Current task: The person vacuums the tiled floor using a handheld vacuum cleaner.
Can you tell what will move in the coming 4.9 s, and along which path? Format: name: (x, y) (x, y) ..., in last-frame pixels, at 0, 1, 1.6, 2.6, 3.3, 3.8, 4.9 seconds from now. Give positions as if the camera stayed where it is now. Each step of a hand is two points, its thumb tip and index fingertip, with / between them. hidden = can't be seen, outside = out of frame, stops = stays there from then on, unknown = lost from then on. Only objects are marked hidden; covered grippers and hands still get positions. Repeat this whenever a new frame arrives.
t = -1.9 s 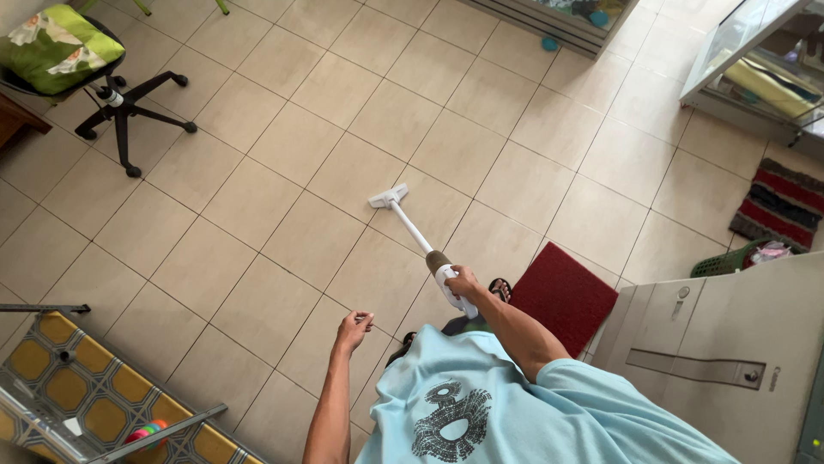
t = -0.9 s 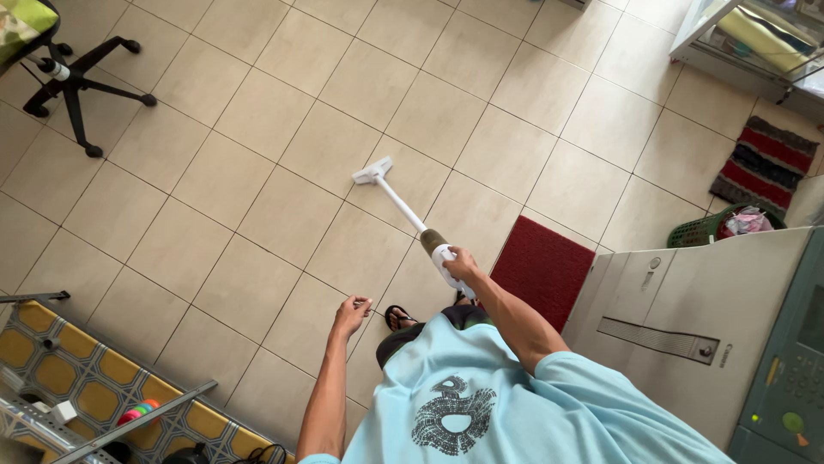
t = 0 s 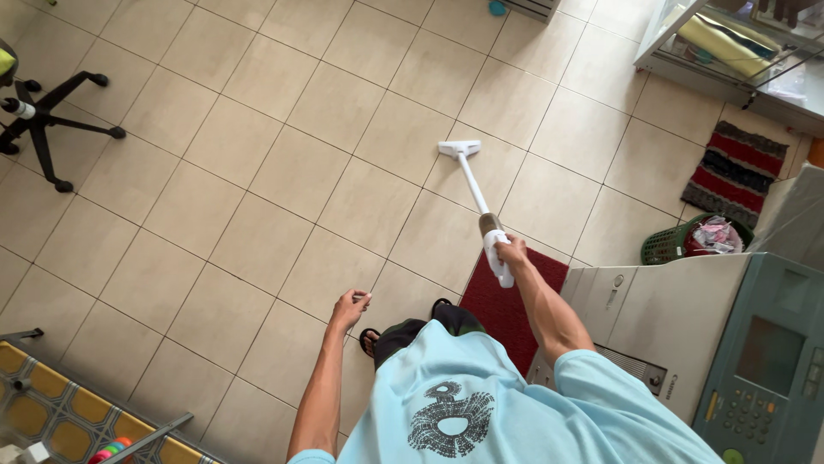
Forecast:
white handheld stick vacuum cleaner: (484, 210) (509, 210) (451, 218) (350, 270) (330, 285) (343, 273) (396, 219)
left hand: (373, 291)/(368, 293) (359, 311)/(354, 313) (345, 353)/(341, 356) (317, 400)/(316, 401) (320, 401)/(319, 403) (335, 378)/(333, 382) (327, 331)/(325, 333)
right hand: (495, 246)/(504, 232) (505, 233)/(506, 231) (447, 240)/(452, 238) (362, 295)/(367, 280) (355, 308)/(355, 286) (372, 287)/(369, 268) (419, 244)/(422, 226)

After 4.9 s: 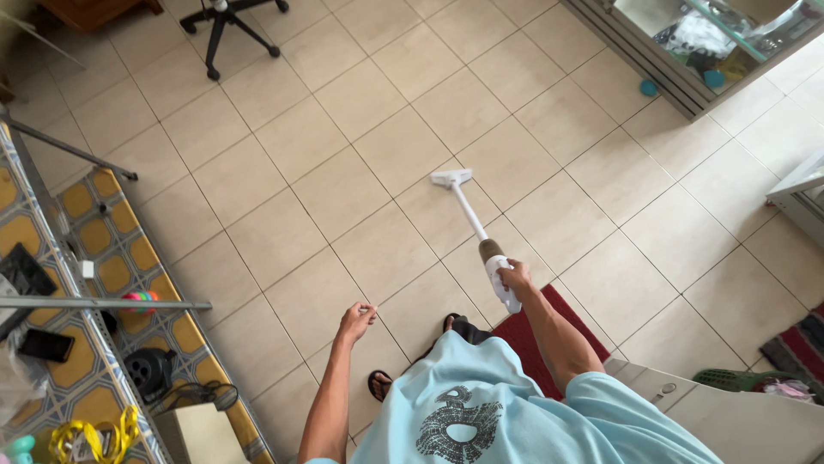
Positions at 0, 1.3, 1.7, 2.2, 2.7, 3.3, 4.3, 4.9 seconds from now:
white handheld stick vacuum cleaner: (483, 237) (460, 231) (416, 257) (373, 297) (362, 330) (385, 298) (445, 221) (479, 207)
left hand: (380, 303)/(375, 305) (376, 365)/(374, 368) (357, 400)/(356, 402) (346, 412)/(344, 413) (351, 409)/(350, 410) (369, 364)/(367, 368) (391, 309)/(387, 314) (396, 295)/(391, 300)
right hand: (494, 269)/(503, 255) (460, 256)/(463, 252) (423, 283)/(430, 269) (395, 322)/(396, 300) (397, 345)/(389, 327) (422, 314)/(413, 295) (473, 241)/(469, 225) (499, 231)/(501, 216)

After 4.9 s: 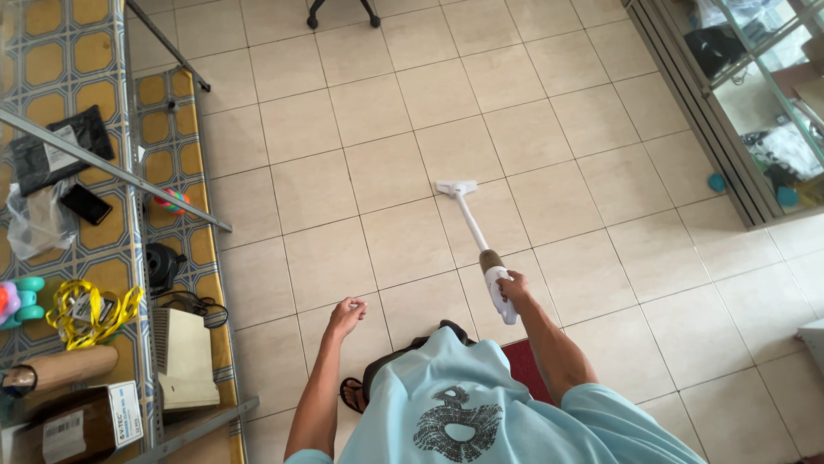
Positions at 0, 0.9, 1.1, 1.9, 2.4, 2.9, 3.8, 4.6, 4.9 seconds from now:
white handheld stick vacuum cleaner: (484, 247) (474, 264) (459, 264) (393, 271) (362, 275) (320, 292) (348, 278) (429, 249) (456, 248)
left hand: (371, 297)/(366, 300) (321, 317)/(319, 319) (311, 325)/(309, 327) (294, 347)/(292, 349) (280, 365)/(280, 376) (277, 372)/(278, 381) (299, 354)/(297, 360) (360, 303)/(356, 308) (371, 297)/(366, 302)
right hand: (493, 277)/(502, 265) (467, 285)/(467, 287) (453, 285)/(454, 287) (390, 299)/(403, 289) (364, 306)/(379, 291) (336, 323)/(344, 306) (368, 307)/(373, 288) (438, 281)/(447, 268) (463, 279)/(473, 268)

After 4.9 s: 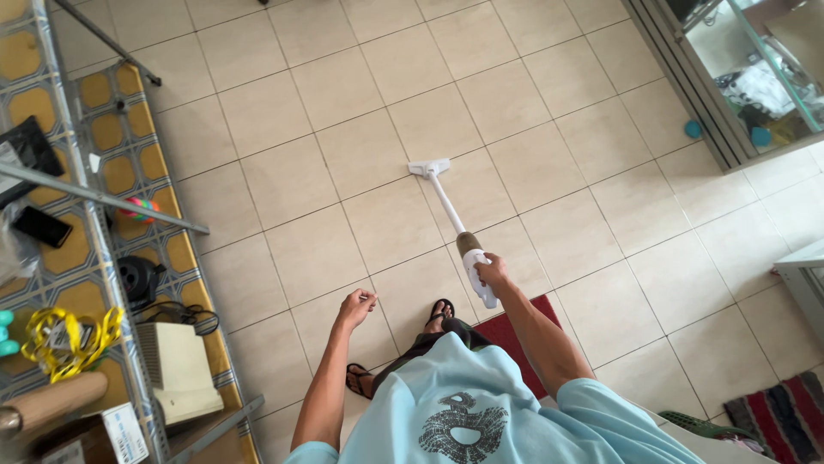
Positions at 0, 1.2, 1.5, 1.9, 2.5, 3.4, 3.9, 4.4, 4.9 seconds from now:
white handheld stick vacuum cleaner: (461, 231) (504, 239) (490, 238) (462, 236) (411, 244) (337, 272) (332, 281) (355, 274) (400, 251)
left hand: (381, 290)/(375, 295) (386, 283)/(381, 287) (371, 293)/(366, 297) (347, 307)/(343, 312) (321, 335)/(318, 341) (297, 347)/(297, 352) (301, 346)/(300, 352) (317, 330)/(316, 335) (343, 304)/(340, 309)
right hand: (472, 263)/(479, 249) (498, 267)/(506, 262) (483, 262)/(490, 257) (458, 264)/(469, 257) (413, 278)/(426, 263) (356, 307)/(362, 287) (360, 311)/(361, 291) (385, 303)/(385, 285) (424, 283)/(426, 264)

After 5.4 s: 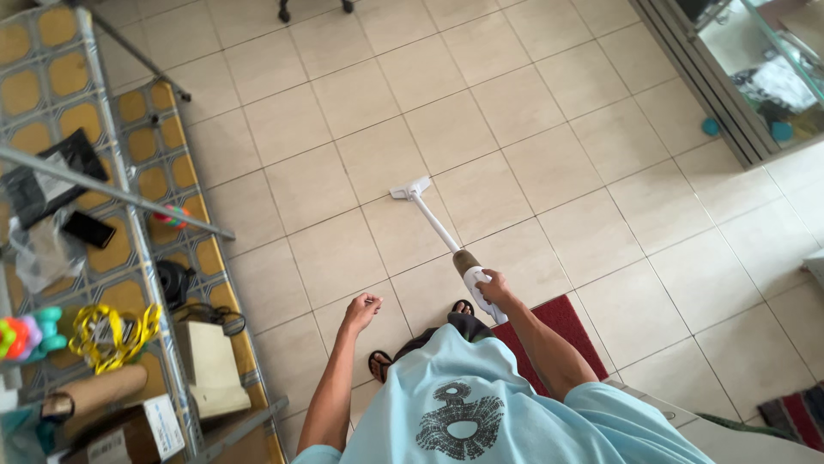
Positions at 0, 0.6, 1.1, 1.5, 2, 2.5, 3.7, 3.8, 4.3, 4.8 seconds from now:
white handheld stick vacuum cleaner: (456, 249) (501, 241) (534, 249) (534, 242) (511, 237) (473, 236) (366, 279) (361, 282) (356, 264) (383, 202)
left hand: (387, 293)/(382, 298) (396, 280)/(391, 284) (400, 277)/(395, 280) (402, 277)/(396, 280) (391, 283)/(385, 288) (374, 306)/(370, 311) (329, 366)/(328, 372) (329, 366)/(328, 371) (339, 348)/(339, 353) (346, 311)/(346, 320)
right hand: (473, 282)/(479, 265) (506, 275)/(516, 262) (534, 281)/(546, 274) (528, 269)/(536, 265) (508, 263)/(513, 258) (474, 265)/(485, 254) (393, 303)/(393, 286) (391, 305)/(390, 288) (387, 280)/(384, 264) (409, 217)/(407, 204)

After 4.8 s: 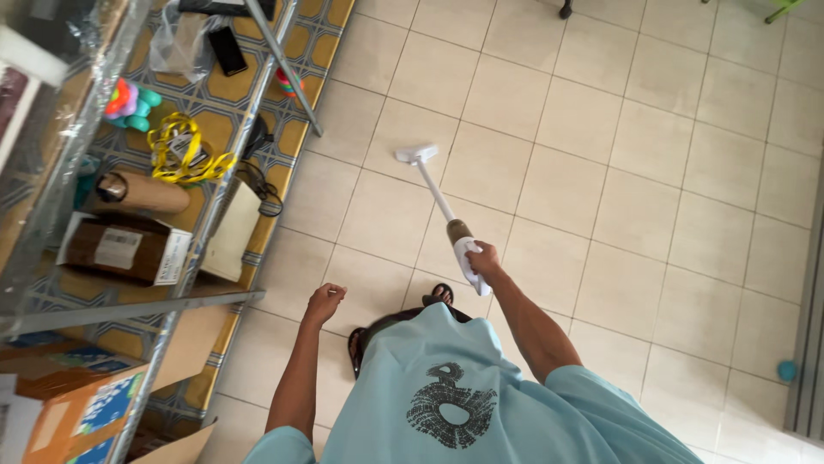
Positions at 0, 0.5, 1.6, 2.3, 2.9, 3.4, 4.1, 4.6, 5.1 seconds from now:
white handheld stick vacuum cleaner: (452, 219) (525, 200) (406, 150) (402, 163) (473, 154) (493, 157) (478, 153) (444, 148) (414, 150)
left hand: (350, 285)/(345, 290) (381, 256)/(378, 260) (346, 193)/(342, 198) (370, 192)/(366, 198) (428, 187)/(422, 194) (469, 181)/(461, 187) (486, 171)/(484, 177) (429, 173)/(430, 160) (392, 175)/(389, 163)
right hand: (463, 250)/(470, 236) (525, 225)/(531, 219) (414, 181)/(423, 172) (420, 196)/(425, 184) (479, 187)/(487, 179) (491, 187)/(502, 182) (485, 195)/(480, 191) (524, 194)/(523, 191) (509, 180)/(508, 177)

